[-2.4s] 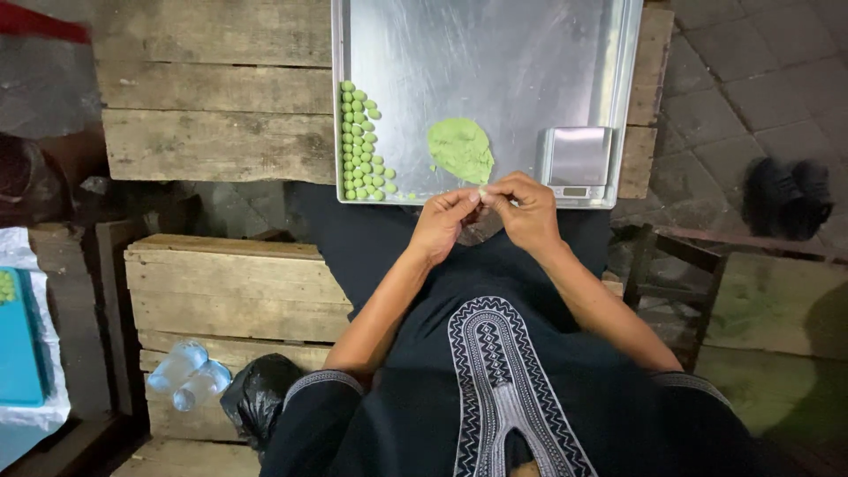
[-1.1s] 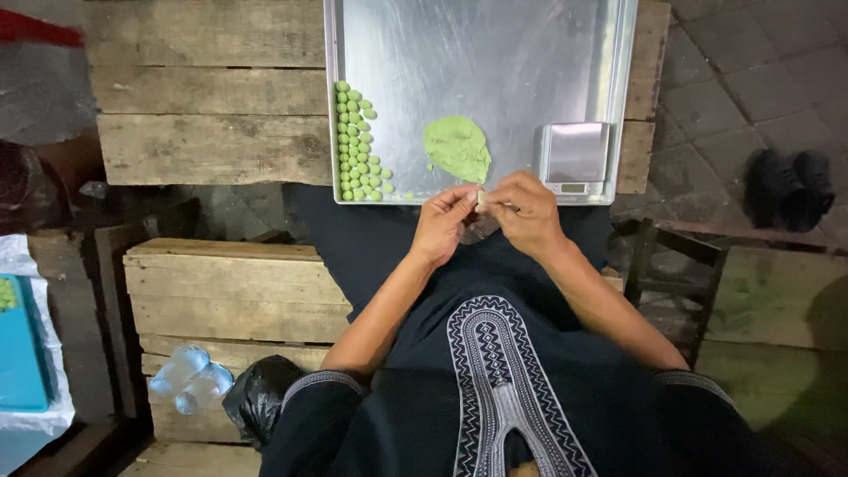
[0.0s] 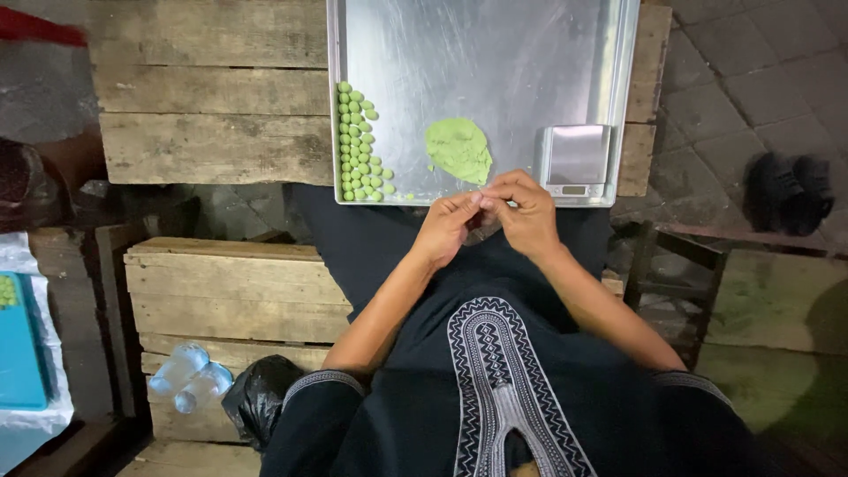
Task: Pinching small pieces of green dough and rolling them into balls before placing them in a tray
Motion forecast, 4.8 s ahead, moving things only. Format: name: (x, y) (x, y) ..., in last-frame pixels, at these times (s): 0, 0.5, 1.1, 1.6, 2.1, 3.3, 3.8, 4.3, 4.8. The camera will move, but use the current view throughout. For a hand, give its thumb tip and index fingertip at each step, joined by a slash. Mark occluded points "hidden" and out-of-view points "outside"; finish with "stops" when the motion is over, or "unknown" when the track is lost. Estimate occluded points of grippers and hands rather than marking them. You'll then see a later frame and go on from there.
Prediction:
left hand: (483, 192)/(495, 197) (480, 192)/(492, 201) (482, 201)/(489, 210) (479, 194)/(490, 203) (478, 192)/(490, 198) (505, 216)/(492, 145) (534, 258)/(533, 155) (522, 201)/(508, 136) (525, 244)/(517, 160)
right hand: (480, 201)/(483, 193) (483, 199)/(481, 189) (479, 211)/(480, 195) (482, 201)/(482, 191) (488, 194)/(486, 191) (538, 175)/(507, 138) (563, 155)/(523, 120) (552, 175)/(501, 142) (558, 169)/(512, 136)

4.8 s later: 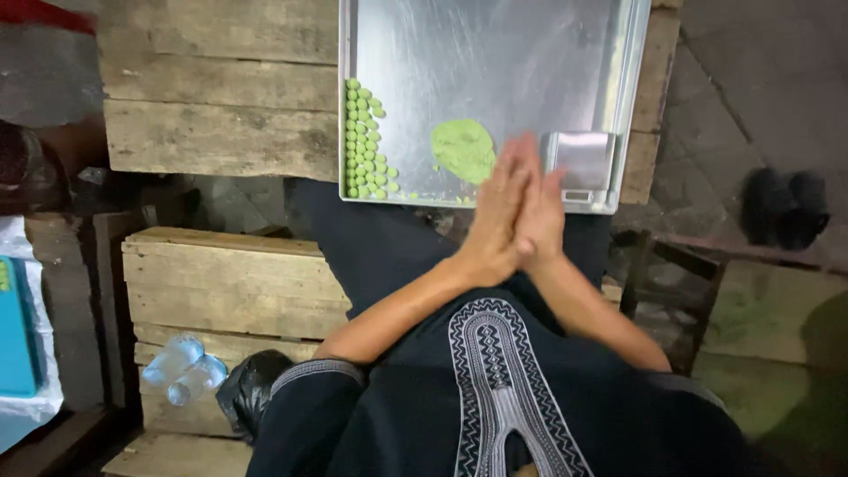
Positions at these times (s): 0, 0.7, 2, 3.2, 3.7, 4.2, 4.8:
small green dough ball: hidden hidden hidden hidden hidden (501, 225) (448, 191)
left hand: (529, 251)/(524, 168) (529, 249)/(524, 166) (528, 228)/(521, 154) (524, 206)/(506, 138) (555, 239)/(549, 173) (455, 195)/(445, 181) (377, 186)/(377, 173)
right hand: (564, 179)/(519, 145) (559, 181)/(515, 149) (540, 194)/(493, 175) (528, 184)/(482, 167) (559, 172)/(510, 158) (508, 203)/(486, 208) (449, 166)/(439, 171)

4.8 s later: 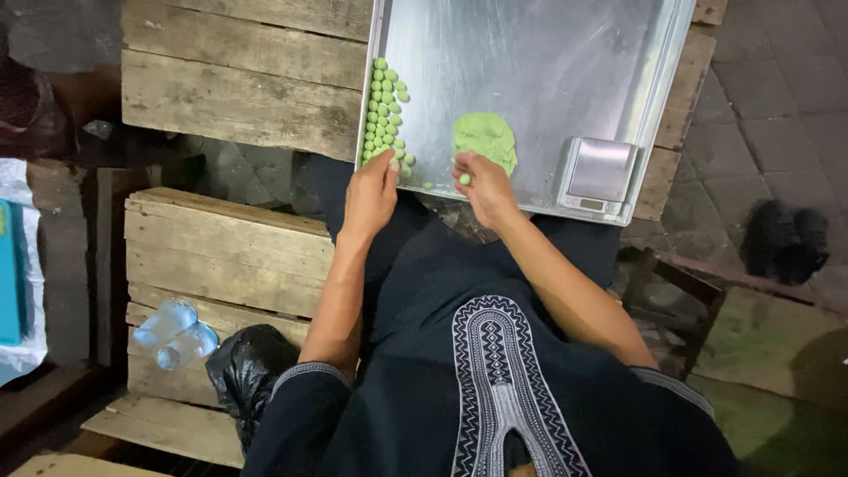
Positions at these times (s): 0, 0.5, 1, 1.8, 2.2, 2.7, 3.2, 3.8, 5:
small green dough ball: (465, 179) (440, 167) (413, 156) stops
small green dough piece: hidden hidden hidden (511, 183) (518, 189) (596, 171) (583, 179) (539, 188) (514, 185)
left hand: (396, 166)/(397, 153) (420, 170)/(420, 156) (503, 161)/(505, 148) (501, 163)/(502, 148) (502, 161)/(503, 148) (502, 161)/(502, 147) (507, 170)/(507, 155) (532, 190)/(540, 181) (463, 150)/(463, 147)
right hand: (469, 154)/(457, 158) (496, 164)/(492, 161) (499, 176)/(509, 162) (505, 187)/(511, 176) (517, 196)/(522, 184) (606, 184)/(616, 170) (583, 187)/(595, 178) (542, 194)/(545, 187) (517, 189)/(513, 181)

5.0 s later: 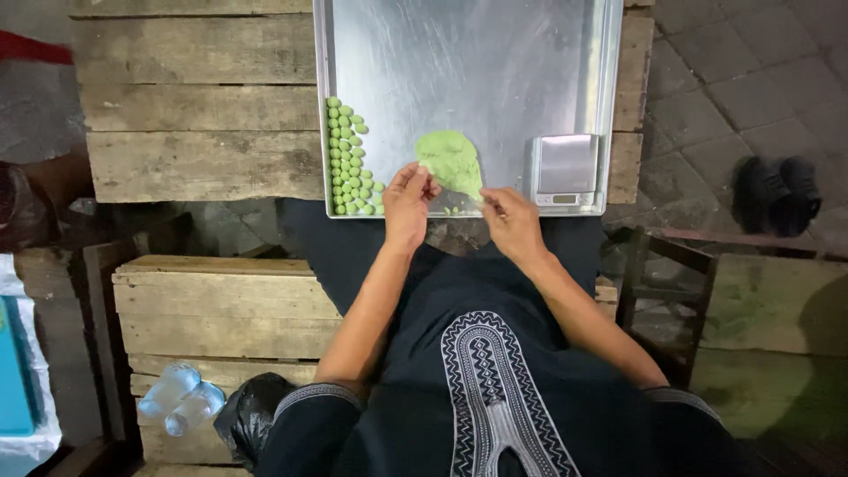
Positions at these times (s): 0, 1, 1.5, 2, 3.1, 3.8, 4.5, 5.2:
left hand: (427, 172)/(426, 168) (462, 196)/(462, 186) (463, 193)/(465, 196) (469, 199)/(467, 187) (466, 200)/(467, 196) (464, 201)/(467, 200) (469, 197)/(473, 193) (471, 200)/(471, 193)
right hand: (484, 201)/(479, 194) (465, 199)/(469, 187) (467, 204)/(468, 191) (473, 194)/(477, 188) (475, 204)/(474, 200) (469, 208)/(471, 206) (473, 201)/(473, 194) (472, 209)/(476, 196)

